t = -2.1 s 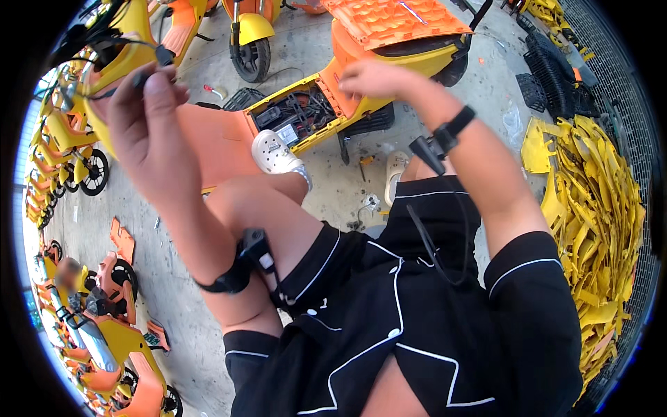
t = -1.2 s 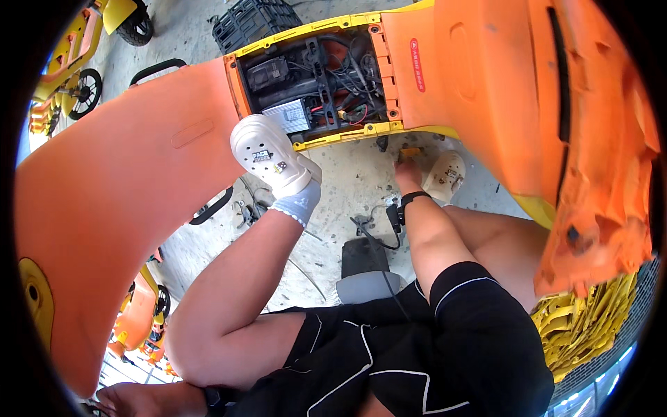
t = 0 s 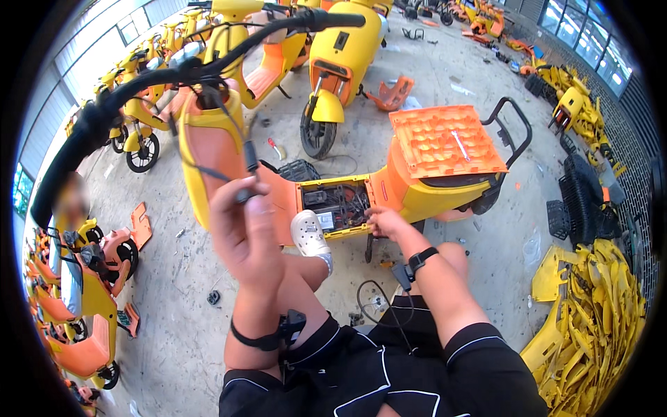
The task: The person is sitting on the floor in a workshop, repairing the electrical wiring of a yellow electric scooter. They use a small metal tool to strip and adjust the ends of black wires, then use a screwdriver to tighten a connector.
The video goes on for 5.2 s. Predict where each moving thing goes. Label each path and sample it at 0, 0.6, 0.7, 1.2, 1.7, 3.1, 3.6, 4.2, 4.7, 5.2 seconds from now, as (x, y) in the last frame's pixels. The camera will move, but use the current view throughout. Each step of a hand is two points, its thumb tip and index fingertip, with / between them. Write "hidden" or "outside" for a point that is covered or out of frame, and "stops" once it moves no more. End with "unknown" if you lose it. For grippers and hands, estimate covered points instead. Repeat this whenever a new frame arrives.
black cable with round connector: (244, 195) (271, 191) (279, 185) (276, 186) (265, 196) (261, 218) stops
long metal screwdriver bit: hidden (347, 129) (345, 111) (345, 174) (279, 160) (215, 223) (215, 226) (219, 227) stops
left hand: (249, 204)/(246, 183) (281, 196)/(273, 180) (287, 196)/(280, 181) (286, 194)/(277, 174) (277, 203)/(269, 184) (264, 224)/(262, 208) (268, 225)/(263, 208) (264, 226)/(261, 207) (269, 225)/(262, 207) (268, 224)/(256, 207)
right hand: (368, 219)/(363, 215) (350, 119)/(335, 115) (354, 106)/(334, 102) (326, 162)/(309, 143) (287, 171)/(281, 152) (262, 233)/(258, 211) (263, 236)/(258, 214) unknown

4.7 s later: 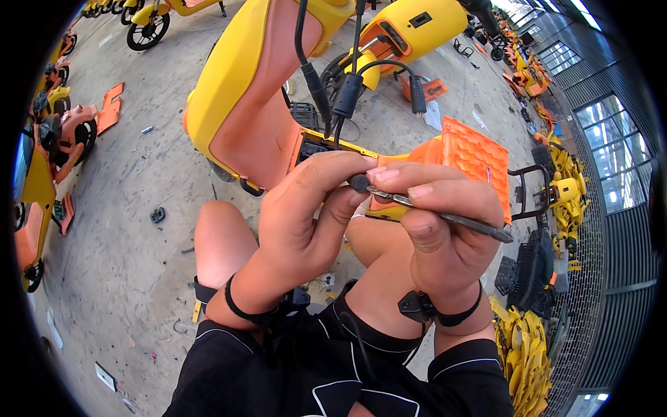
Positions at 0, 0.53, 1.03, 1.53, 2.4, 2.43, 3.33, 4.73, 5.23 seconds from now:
black cable with round connector: (359, 183) (359, 182) (347, 186) (341, 184) (341, 179) (341, 179) (344, 177) (337, 175) (337, 177)
long metal screwdriver bit: (440, 214) (439, 215) (428, 219) (421, 209) (417, 206) (417, 206) (419, 205) (412, 204) (408, 209)
left hand: (357, 190)/(366, 162) (356, 187)/(365, 159) (343, 193)/(349, 165) (335, 186)/(348, 159) (342, 185)/(350, 158) (342, 186)/(350, 159) (344, 186)/(350, 162) (338, 180)/(348, 162) (335, 183)/(346, 164)
right hand: (397, 233)/(412, 195) (395, 233)/(410, 195) (384, 238)/(397, 202) (383, 239)/(395, 193) (368, 220)/(387, 185) (367, 218)/(386, 183) (375, 214)/(393, 182) (368, 213)/(382, 180) (360, 214)/(377, 185)

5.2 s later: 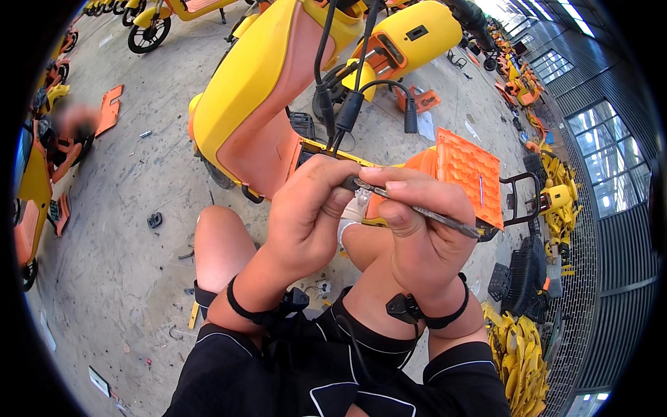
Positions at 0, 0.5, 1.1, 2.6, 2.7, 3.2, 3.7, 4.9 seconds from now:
black cable with round connector: (350, 182) (366, 194) (351, 186) (359, 193) (358, 193) (356, 193) (357, 205) (361, 179)
long metal screwdriver bit: (417, 208) (423, 182) (421, 208) (430, 200) (431, 201) (429, 203) (433, 210) (415, 199)
left hand: (348, 188)/(358, 171) (358, 195)/(369, 177) (354, 194)/(365, 176) (363, 200)/(375, 187) (362, 200)/(376, 186) (362, 201)/(373, 182) (362, 215)/(367, 192) (359, 191)/(345, 163)
right hand: (375, 214)/(391, 188) (391, 189)/(403, 165) (391, 221)/(403, 192) (405, 213)/(414, 181) (404, 213)/(413, 181) (398, 217)/(411, 185) (408, 239)/(418, 199) (389, 186)/(382, 167)

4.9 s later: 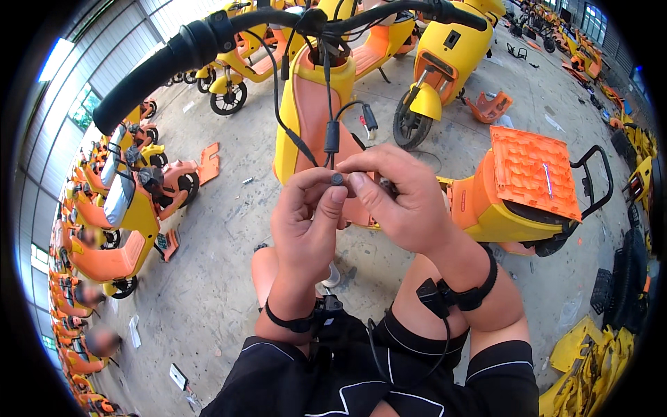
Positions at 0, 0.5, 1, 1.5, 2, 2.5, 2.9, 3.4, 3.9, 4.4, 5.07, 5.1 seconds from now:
black cable with round connector: (338, 179) (344, 163) (347, 149) (349, 151) (351, 157) (360, 170) (363, 181) (363, 193) (357, 189) stops
long metal screwdriver bit: (387, 187) (394, 179) (398, 162) (400, 163) (393, 169) (406, 191) (402, 210) (397, 230) (390, 228) (388, 223) (393, 223) (394, 222)
left hand: (337, 188)/(331, 172) (346, 176)/(332, 164) (351, 161)/(339, 161) (351, 161)/(342, 164) (341, 179)/(339, 162) (342, 171)/(346, 151) (341, 173)/(351, 155) (363, 186)/(359, 163) (356, 188)/(352, 165) (350, 186)/(349, 166) (342, 184)/(343, 165) (342, 183)/(342, 165)
right hand: (359, 180)/(349, 168) (359, 173)/(352, 160) (361, 158)/(351, 152) (359, 159)/(350, 155) (353, 175)/(354, 154) (359, 187)/(365, 158) (359, 191)/(369, 163) (358, 194)/(368, 172) (355, 194)/(362, 170) stops

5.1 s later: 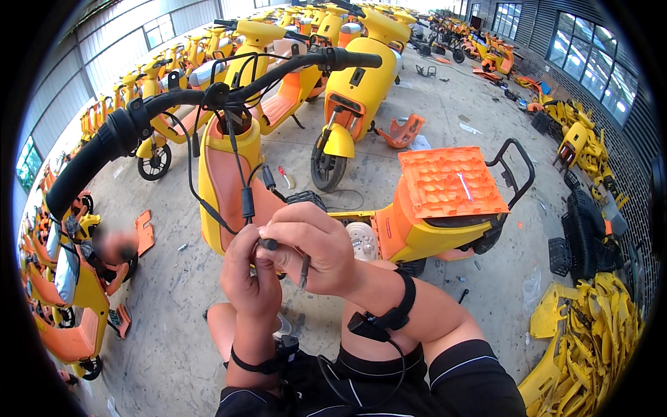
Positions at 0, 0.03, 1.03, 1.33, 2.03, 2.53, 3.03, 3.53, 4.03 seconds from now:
black cable with round connector: (269, 244) (269, 244) (267, 240) (270, 250) (272, 247) (273, 247) (268, 253) (272, 258) (278, 250)
left hand: (258, 245)/(256, 228) (258, 244)/(255, 228) (257, 246)/(256, 227) (266, 249)/(257, 228) (270, 249)/(259, 227) (271, 250)/(259, 228) (267, 252)/(260, 228) (272, 241)/(267, 223) (273, 244)/(268, 226)
right hand: (265, 253)/(266, 232) (265, 253)/(266, 232) (261, 255)/(252, 225) (265, 257)/(254, 237) (271, 248)/(258, 235) (272, 246)/(259, 233) (270, 252)/(255, 239) (273, 256)/(260, 246) (269, 257)/(264, 239)

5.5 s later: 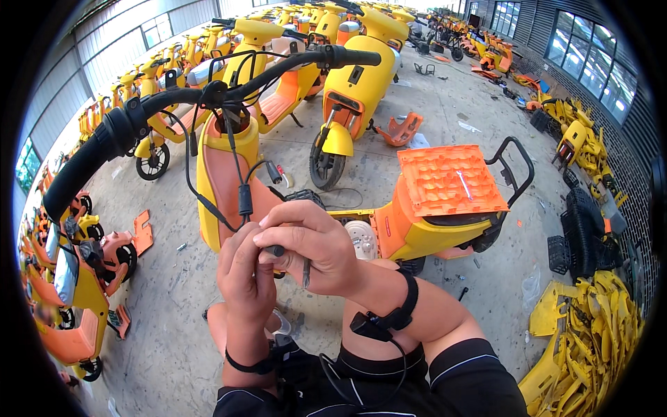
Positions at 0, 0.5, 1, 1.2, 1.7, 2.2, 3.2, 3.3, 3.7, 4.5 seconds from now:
black cable with round connector: (276, 251) (274, 251) (272, 250) (272, 249) (273, 247) (268, 248) (269, 240) stops
long metal screwdriver bit: (306, 273) (305, 273) (303, 272) (303, 272) (304, 270) (306, 271) (313, 263) stops
right hand: (266, 258)/(261, 238) (266, 258)/(259, 238) (267, 258)/(258, 238) (267, 258)/(259, 237) (267, 257)/(260, 236) (264, 261)/(254, 232) (273, 252)/(266, 230) (273, 252)/(266, 231) (271, 252)/(263, 231) (271, 245)/(263, 231)

